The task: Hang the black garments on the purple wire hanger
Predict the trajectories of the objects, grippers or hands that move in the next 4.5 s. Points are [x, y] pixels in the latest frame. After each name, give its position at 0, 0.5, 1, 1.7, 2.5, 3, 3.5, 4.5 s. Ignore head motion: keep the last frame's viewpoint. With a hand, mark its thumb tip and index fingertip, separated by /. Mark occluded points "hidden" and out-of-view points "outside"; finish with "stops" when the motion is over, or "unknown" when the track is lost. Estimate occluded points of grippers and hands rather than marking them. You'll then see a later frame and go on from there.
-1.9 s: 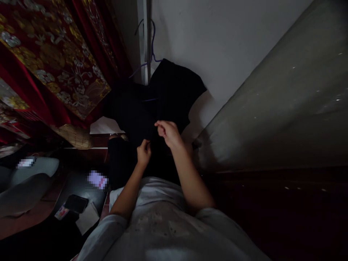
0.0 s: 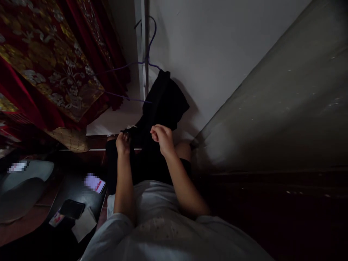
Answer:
black zip-up garment: [159, 113] [148, 146] [145, 144] [138, 133] [145, 123] [158, 117] [153, 106] [139, 122]
purple wire hanger: [147, 62] [147, 62] [147, 62] [147, 62] [149, 59] [145, 57] [148, 61] [126, 80]
left hand: [119, 127]/[123, 132] [143, 128]/[144, 128] [143, 125]/[148, 131] [123, 133]/[120, 136] [123, 83]/[124, 73] [126, 72]/[120, 74] [114, 73]/[110, 85] [129, 81]/[141, 79]
right hand: [153, 128]/[153, 133] [166, 132]/[167, 130] [148, 131]/[145, 135] [154, 97]/[158, 103] [182, 97]/[180, 95] unknown

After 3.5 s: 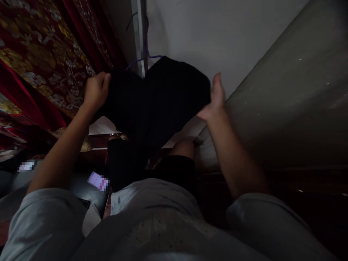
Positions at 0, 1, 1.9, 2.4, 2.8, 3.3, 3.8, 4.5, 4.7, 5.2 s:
black zip-up garment: [152, 103] [137, 119] [138, 116] [149, 111] [143, 112] [145, 109] [147, 108] [138, 110] [135, 107] [146, 114]
purple wire hanger: [146, 56] [123, 77] [110, 69] [138, 58] stops
left hand: [112, 71]/[109, 83] [126, 78]/[138, 75] [111, 70]/[84, 36] [139, 126]/[143, 116] [145, 136]/[145, 135] [147, 142]/[140, 132] [153, 144]/[150, 138] [149, 142]/[148, 141] [149, 126]/[149, 121] [137, 69]/[136, 78]
right hand: [209, 71]/[180, 86] [162, 169]/[143, 152] [183, 59]/[179, 68] [212, 68]/[205, 80] [199, 97]/[198, 95] [146, 141]/[150, 143] [152, 140]/[157, 145] [147, 71]/[149, 84] [145, 74]/[147, 90] [147, 90]/[149, 99]

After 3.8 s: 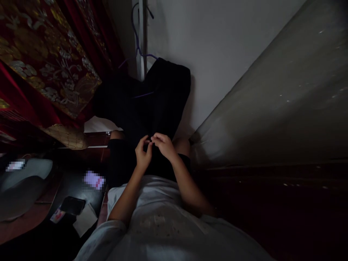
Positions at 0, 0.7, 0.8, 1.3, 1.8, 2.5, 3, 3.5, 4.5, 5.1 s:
black zip-up garment: [146, 106] [136, 108] [134, 105] [145, 111] [153, 110] [144, 138] [141, 130] [150, 119] [152, 125] [149, 111]
left hand: [151, 142]/[148, 136] [147, 140]/[146, 139] [147, 125]/[147, 119] [139, 63]/[136, 74] [111, 125]/[116, 133] [145, 119]/[151, 118] [122, 140]/[122, 139] [115, 100]/[113, 100] [115, 119]/[112, 123] [112, 82]/[118, 78]
right hand: [150, 138]/[154, 143] [147, 67]/[149, 81] [145, 69]/[146, 87] [146, 87]/[148, 97] [149, 124]/[150, 130] [144, 125]/[146, 131] [153, 86]/[152, 91] [159, 88]/[169, 94] [161, 91]/[171, 96] [186, 72]/[185, 75]

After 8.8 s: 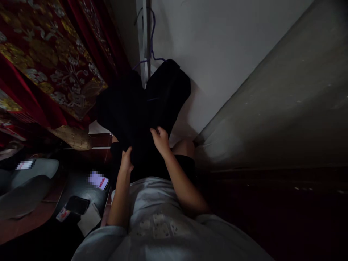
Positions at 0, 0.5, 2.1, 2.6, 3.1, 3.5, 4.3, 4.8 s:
black zip-up garment: [144, 112] [148, 111] [151, 114] [144, 106] [158, 124] [151, 146] [151, 131] [149, 124]
right hand: [151, 129]/[154, 134] [147, 141]/[154, 148] [151, 79]/[153, 93] [151, 118]/[152, 125] [159, 128]/[163, 136] [149, 135]/[148, 135] [166, 96]/[170, 102] [173, 96]/[185, 103]

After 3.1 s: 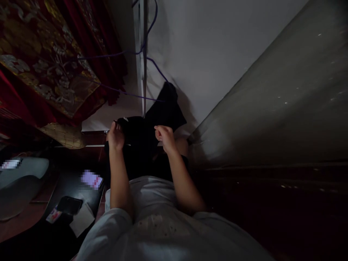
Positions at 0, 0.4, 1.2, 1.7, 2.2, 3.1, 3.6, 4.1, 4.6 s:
black zip-up garment: [153, 122] [146, 144] [146, 129] [145, 122] [148, 125] [159, 107] [158, 108] [148, 109] [167, 96]
purple wire hanger: [143, 52] [143, 52] [143, 52] [143, 52] [160, 44] [147, 46] [140, 46] [143, 51] outside
left hand: [116, 119]/[120, 123] [149, 119]/[151, 118] [129, 144]/[122, 145] [104, 92]/[106, 96] [107, 94]/[110, 99] [112, 77]/[123, 76] [111, 63]/[109, 51] [112, 64]/[118, 64] [129, 47]/[135, 18]
right hand: [154, 126]/[158, 134] [144, 133]/[144, 133] [162, 93]/[166, 99] [170, 93]/[181, 101] [170, 95]/[180, 104] unknown

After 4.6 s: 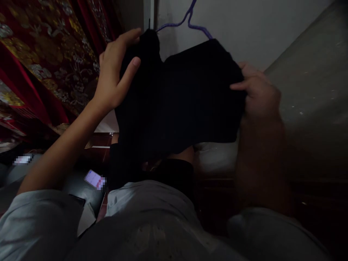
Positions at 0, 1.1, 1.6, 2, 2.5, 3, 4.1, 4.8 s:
black zip-up garment: [174, 103] [131, 136] [155, 101] [160, 108] [164, 108] [156, 114] [150, 110] [144, 111]
purple wire hanger: [189, 18] [115, 96] [146, 34] [149, 55] [154, 42] [150, 61] stops
left hand: [140, 59]/[147, 34] [117, 103]/[112, 103] [121, 81]/[118, 76] [114, 88]/[111, 82] [108, 81]/[107, 79] [137, 132]/[134, 130] [149, 149]/[152, 151] [151, 147]/[152, 148]
right hand: [227, 87]/[227, 79] [174, 101]/[172, 107] [227, 31]/[226, 51] [228, 42]/[228, 61] [263, 44]/[248, 73] [222, 83]/[216, 95] [149, 144]/[152, 151] [168, 92]/[168, 98]

